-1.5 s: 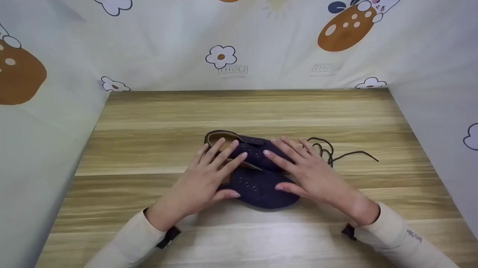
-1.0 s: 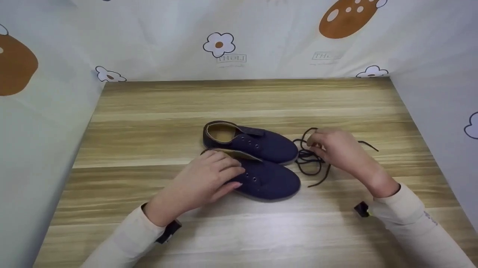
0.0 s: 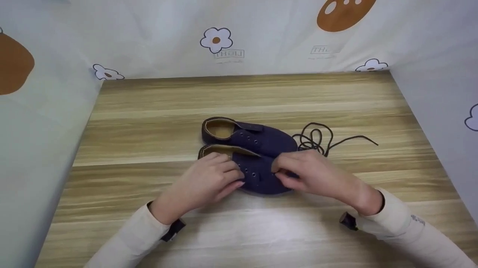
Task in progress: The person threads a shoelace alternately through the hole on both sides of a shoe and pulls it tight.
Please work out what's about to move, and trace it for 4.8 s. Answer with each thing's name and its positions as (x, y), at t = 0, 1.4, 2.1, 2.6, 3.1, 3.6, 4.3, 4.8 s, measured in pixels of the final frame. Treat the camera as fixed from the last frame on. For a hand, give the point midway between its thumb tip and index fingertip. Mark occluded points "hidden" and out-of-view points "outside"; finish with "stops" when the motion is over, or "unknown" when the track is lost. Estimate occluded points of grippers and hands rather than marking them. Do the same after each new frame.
left hand: (240, 184) (249, 175) (246, 181) (248, 184) (250, 181) (252, 173) (251, 172) (253, 163)
right hand: (274, 176) (254, 176) (255, 173) (254, 174) (255, 174) (254, 176) (262, 159) (261, 160)

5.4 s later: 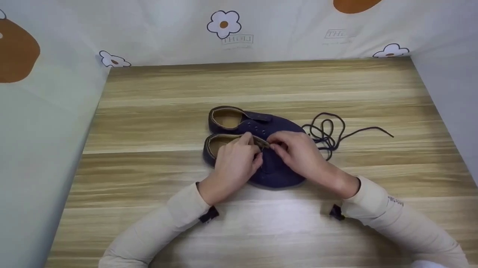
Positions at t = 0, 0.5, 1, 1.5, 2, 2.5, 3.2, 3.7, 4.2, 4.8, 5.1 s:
dark shoelace: (323, 136) (321, 136) (322, 136) (322, 135) (316, 136) (318, 138) (317, 141) (248, 127) (246, 130) (232, 130) (232, 130)
left hand: (256, 157) (257, 150) (265, 141) (268, 136) (225, 108) (255, 138) (261, 136) (230, 112) (238, 126) (230, 149) (233, 164)
right hand: (266, 145) (265, 144) (272, 147) (275, 150) (273, 148) (272, 148) (269, 148) stops

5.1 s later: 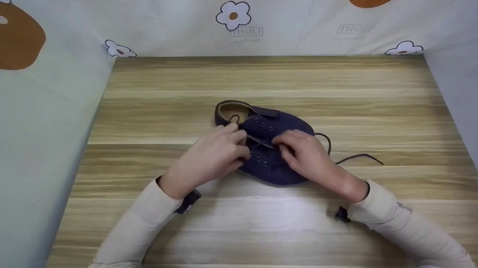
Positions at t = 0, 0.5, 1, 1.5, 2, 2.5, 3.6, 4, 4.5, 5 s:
dark shoelace: (239, 125) (260, 145) (221, 120) (258, 138) (258, 140) (259, 141) (261, 141) (260, 143) (263, 149) (266, 150)
left hand: (240, 160) (255, 146) (194, 91) (249, 154) (251, 160) (252, 162) (251, 154) (250, 159) (253, 161) (256, 161)
right hand: (273, 146) (271, 145) (270, 145) (272, 145) (265, 157) (265, 160) (273, 150) (269, 158) (266, 161) (266, 162)

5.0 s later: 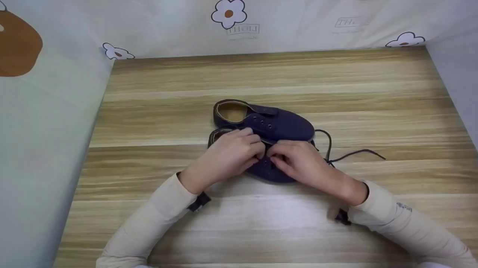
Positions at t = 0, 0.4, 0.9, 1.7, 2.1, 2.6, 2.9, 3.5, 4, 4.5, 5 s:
dark shoelace: (265, 148) (265, 148) (267, 150) (245, 140) (253, 143) (261, 145) (261, 147) (249, 130) (226, 124) (230, 136) (271, 147)
left hand: (256, 159) (257, 159) (264, 156) (232, 105) (242, 145) (254, 149) (256, 154) (235, 122) (211, 97) (231, 129) (236, 142)
right hand: (266, 160) (266, 161) (266, 162) (266, 162) (266, 162) (266, 162) (266, 161) (267, 162) (267, 162) (267, 162) (279, 149)

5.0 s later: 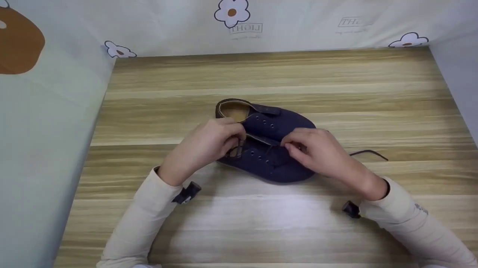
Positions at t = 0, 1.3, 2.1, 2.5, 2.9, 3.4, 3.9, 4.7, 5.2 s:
dark shoelace: (274, 147) (285, 144) (273, 155) (271, 148) (274, 152) (294, 145) (279, 143) (294, 143) (282, 143)
left hand: (238, 141) (249, 147) (270, 151) (267, 148) (264, 150) (252, 144) (255, 149) (240, 131) (256, 145)
right hand: (281, 149) (293, 145) (280, 157) (271, 158) (276, 149) (322, 146) (267, 149) (287, 138) (280, 135)

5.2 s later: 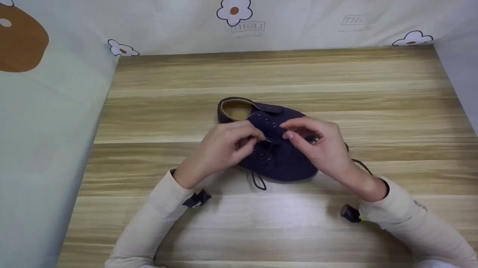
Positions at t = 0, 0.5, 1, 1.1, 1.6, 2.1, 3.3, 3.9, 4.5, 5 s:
dark shoelace: (284, 141) (279, 138) (331, 146) (332, 146) (330, 145) (330, 148) (322, 150) (328, 149) stops
left hand: (258, 143) (258, 143) (258, 141) (258, 140) (251, 142) (250, 136) (255, 136) (250, 133) (249, 134) (237, 129)
right hand: (282, 133) (276, 135) (268, 136) (266, 137) (264, 138) (259, 145) (239, 181) (254, 146) (239, 151) (235, 138)

